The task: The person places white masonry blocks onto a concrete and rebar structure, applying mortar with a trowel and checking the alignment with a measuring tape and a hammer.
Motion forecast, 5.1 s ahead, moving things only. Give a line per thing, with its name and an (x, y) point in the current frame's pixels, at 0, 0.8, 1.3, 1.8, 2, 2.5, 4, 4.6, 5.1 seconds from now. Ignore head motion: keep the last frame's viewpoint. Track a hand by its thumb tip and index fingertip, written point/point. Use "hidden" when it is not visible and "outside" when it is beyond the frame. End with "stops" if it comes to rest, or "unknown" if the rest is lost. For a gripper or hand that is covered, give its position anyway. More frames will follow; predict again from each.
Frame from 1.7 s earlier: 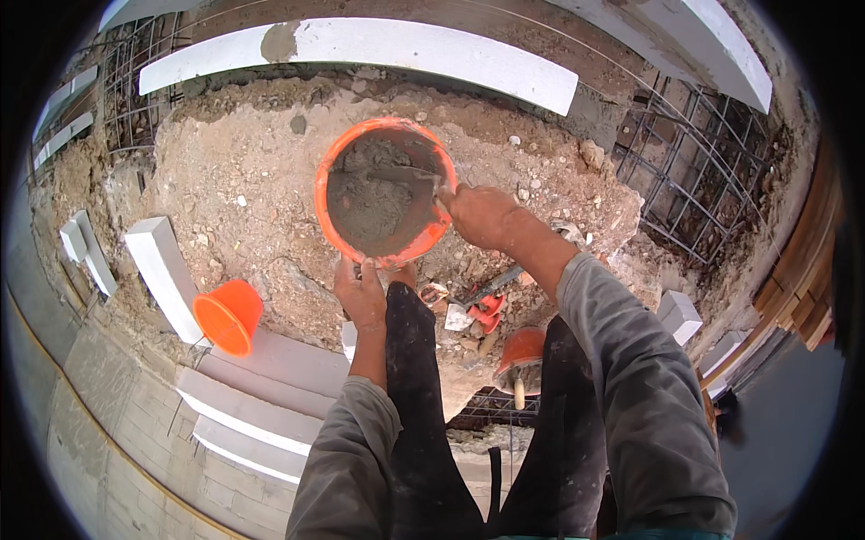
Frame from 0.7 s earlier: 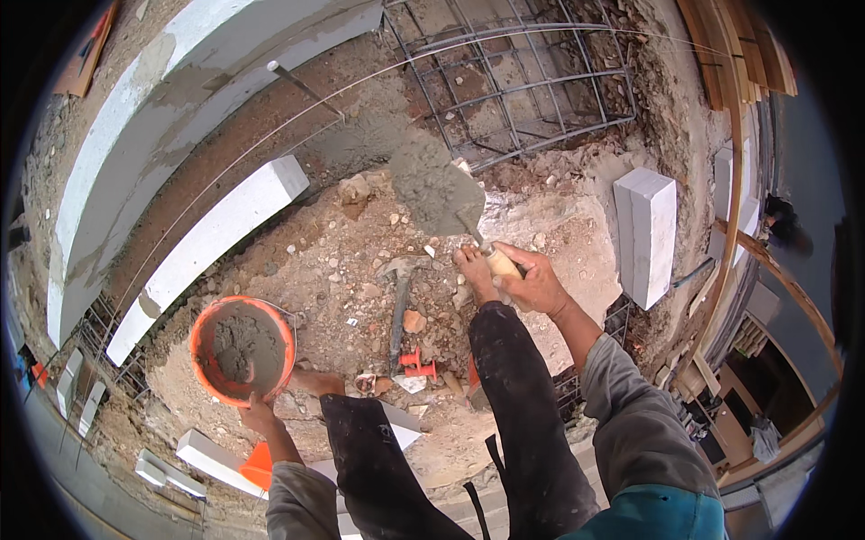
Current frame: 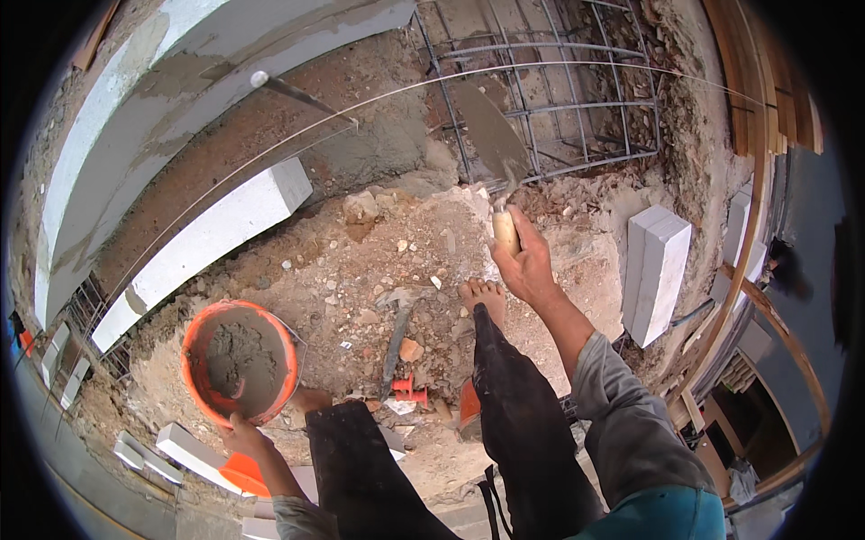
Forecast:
orange mortar bucket: (241, 362) (282, 313) (279, 307) (264, 319) (259, 325) (264, 321) (273, 321) (269, 317) (284, 304)
wooden-handled trowel: (503, 165) (325, 274) (323, 329) (469, 195) (539, 151) (494, 112) (371, 294) (464, 131) (282, 272)
left hand: (234, 415)/(229, 407) (258, 356)/(237, 328) (255, 352)/(236, 339) (230, 369)/(229, 362) (227, 373)/(226, 366) (230, 371)/(229, 364) (242, 370)/(256, 368) (232, 369)/(242, 365) (257, 355)/(257, 345)
right hand: (496, 243)/(505, 209) (365, 295)/(339, 277) (360, 344)/(335, 330) (503, 257)/(488, 215) (542, 208)/(546, 177) (493, 157)/(499, 137) (428, 323)/(389, 299) (473, 167)/(481, 146) (350, 297)/(328, 283)

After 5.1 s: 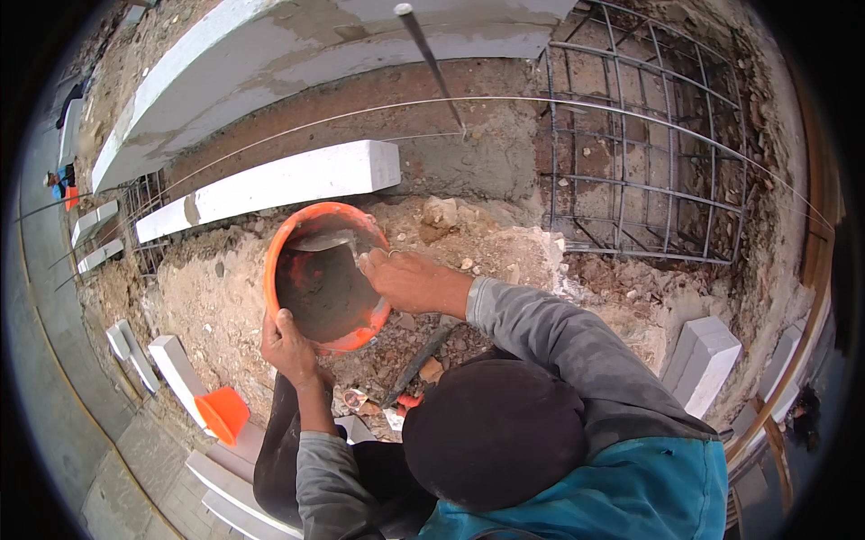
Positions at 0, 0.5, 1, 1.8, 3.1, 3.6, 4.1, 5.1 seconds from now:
orange mortar bucket: (327, 277) (323, 282) (331, 284) (304, 284) (316, 295) (331, 277) (328, 276) (324, 277)
wooden-handled trowel: (338, 244) (332, 256) (357, 318) (639, 205) (320, 302) (358, 287) (340, 249) (588, 169)
left hand: (281, 312)/(285, 303) (292, 315)/(282, 301) (295, 325)/(298, 315) (247, 322)/(261, 326) (267, 329)/(270, 320) (295, 306)/(288, 295) (310, 313)/(291, 302) (281, 316)/(283, 310)
right hand: (395, 295)/(378, 274) (390, 293)/(383, 281) (384, 339)/(367, 328) (621, 242)/(631, 224) (372, 306)/(365, 296) (410, 301)/(398, 286) (386, 292)/(372, 267) (571, 223)/(581, 191)

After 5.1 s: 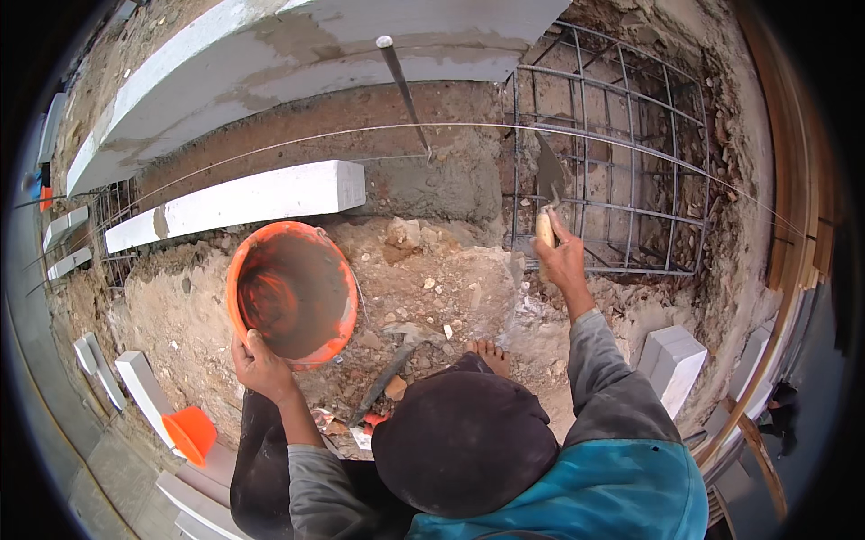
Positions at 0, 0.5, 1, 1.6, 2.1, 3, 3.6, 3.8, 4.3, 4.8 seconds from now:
orange mortar bucket: (292, 294) (285, 298) (277, 306) (278, 306) (276, 307) (272, 311) stops
wooden-handled trowel: (549, 192) (451, 197) (456, 197) (492, 198) (480, 203) (465, 192) (483, 194) (492, 192) (502, 193) (285, 302)
left hand: (249, 332)/(251, 327) (245, 340)/(241, 328) (242, 351)/(243, 340) (235, 352)/(243, 346) (232, 352)/(239, 346) (232, 359)/(241, 355) (228, 359)/(239, 361) (229, 358)/(241, 361) (231, 355)/(242, 356) (240, 353)/(237, 343)
right hand: (532, 243)/(542, 213) (480, 220)/(477, 203) (485, 223)/(481, 206) (518, 222)/(516, 204) (513, 232)/(508, 212) (490, 216)/(489, 197) (511, 216)/(506, 197) (517, 215)/(515, 196) (531, 225)/(530, 205) (333, 319)/(305, 295)

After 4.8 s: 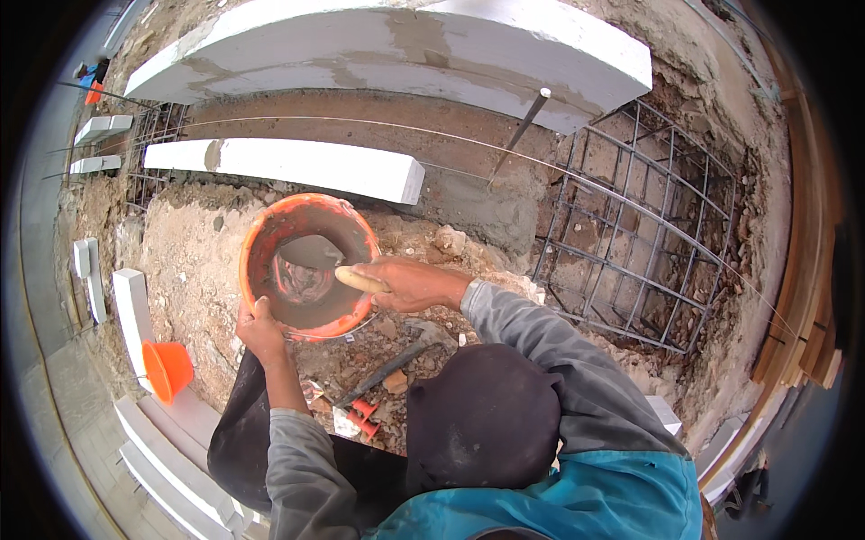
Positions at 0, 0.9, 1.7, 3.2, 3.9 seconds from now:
orange mortar bucket: (309, 266) (165, 353) (221, 393) stops
wooden-handled trowel: (331, 266) (174, 334) (214, 379) stops
steel rebar stake: (515, 139) (515, 139) (515, 139) (517, 129) outside
left hand: (263, 301)/(263, 291) (151, 382)/(158, 386) (247, 430)/(252, 431) (237, 433)/(233, 437) (230, 408)/(215, 406)
right hand: (374, 294)/(354, 265) (554, 263)/(548, 249) (537, 100)/(539, 67) (550, 51)/(554, 85) unknown

